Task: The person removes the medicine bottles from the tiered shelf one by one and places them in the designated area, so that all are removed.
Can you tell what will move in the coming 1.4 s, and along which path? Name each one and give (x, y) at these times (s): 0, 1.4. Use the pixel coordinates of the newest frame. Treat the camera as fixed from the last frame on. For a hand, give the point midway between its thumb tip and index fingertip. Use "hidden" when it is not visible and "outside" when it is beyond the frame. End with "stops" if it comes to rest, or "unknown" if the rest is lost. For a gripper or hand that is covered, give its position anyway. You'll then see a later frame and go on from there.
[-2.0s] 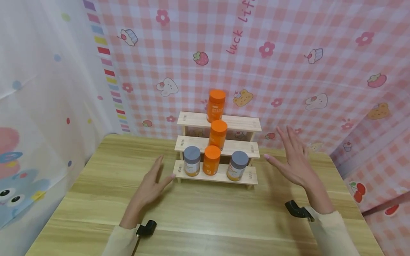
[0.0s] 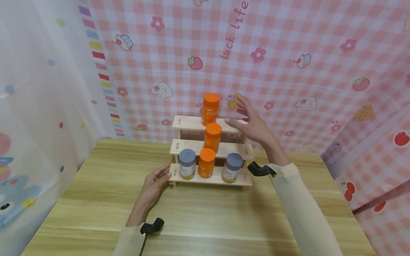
right hand: (228, 109) (208, 104)

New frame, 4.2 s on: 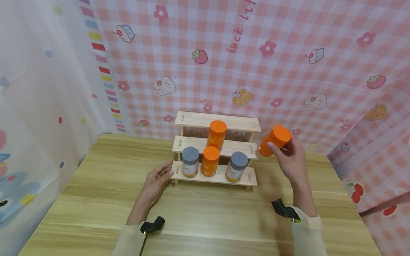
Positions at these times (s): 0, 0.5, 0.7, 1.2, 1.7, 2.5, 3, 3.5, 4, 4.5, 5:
orange medicine bottle: (274, 141) (282, 151) (284, 153) (284, 158) (284, 163) stops
right hand: (269, 136) (274, 146) (277, 147) (278, 153) (279, 157) (284, 152) (285, 147) (270, 145) (253, 143) (234, 135) (218, 129)

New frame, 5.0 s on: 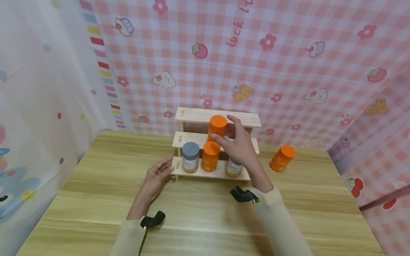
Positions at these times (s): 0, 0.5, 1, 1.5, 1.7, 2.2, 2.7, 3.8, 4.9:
orange medicine bottle: (217, 129) (217, 130) (220, 128) (227, 125) (231, 125) (243, 130) (257, 136) (294, 146) (313, 156)
right hand: (218, 125) (213, 128) (216, 124) (222, 120) (226, 120) (238, 125) (251, 132) (287, 142) (308, 149)

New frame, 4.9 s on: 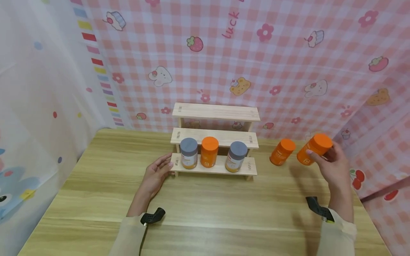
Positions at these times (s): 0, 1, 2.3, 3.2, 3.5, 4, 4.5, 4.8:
orange medicine bottle: (313, 149) (301, 158) (305, 157) stops
right hand: (308, 143) (294, 151) (291, 136) (262, 141) (256, 143) (241, 149) (232, 152) (236, 151)

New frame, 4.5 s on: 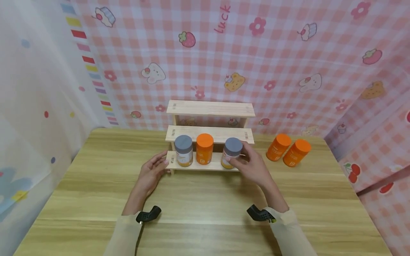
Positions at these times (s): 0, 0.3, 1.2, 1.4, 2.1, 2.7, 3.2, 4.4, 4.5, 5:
gray-capped medicine bottle: (231, 153) (235, 152) (264, 153) (270, 155) (276, 163) (275, 164) (275, 165) (270, 166) stops
right hand: (228, 149) (232, 148) (258, 149) (264, 151) (270, 159) (270, 161) (270, 154) (258, 150) (259, 149) (258, 141)

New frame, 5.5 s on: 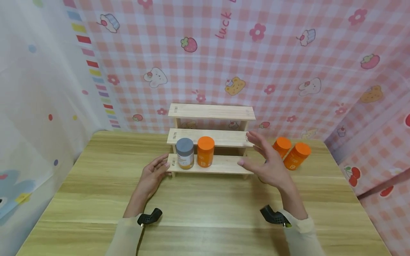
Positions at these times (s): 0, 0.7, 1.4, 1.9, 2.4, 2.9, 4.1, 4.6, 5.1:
orange medicine bottle: (205, 152) (205, 152) (205, 152) (208, 154) (220, 158) (235, 163) (263, 167) (295, 156) (314, 156)
right hand: (241, 146) (211, 146) (204, 145) (206, 149) (218, 152) (233, 157) (263, 160) (295, 150) (313, 150)

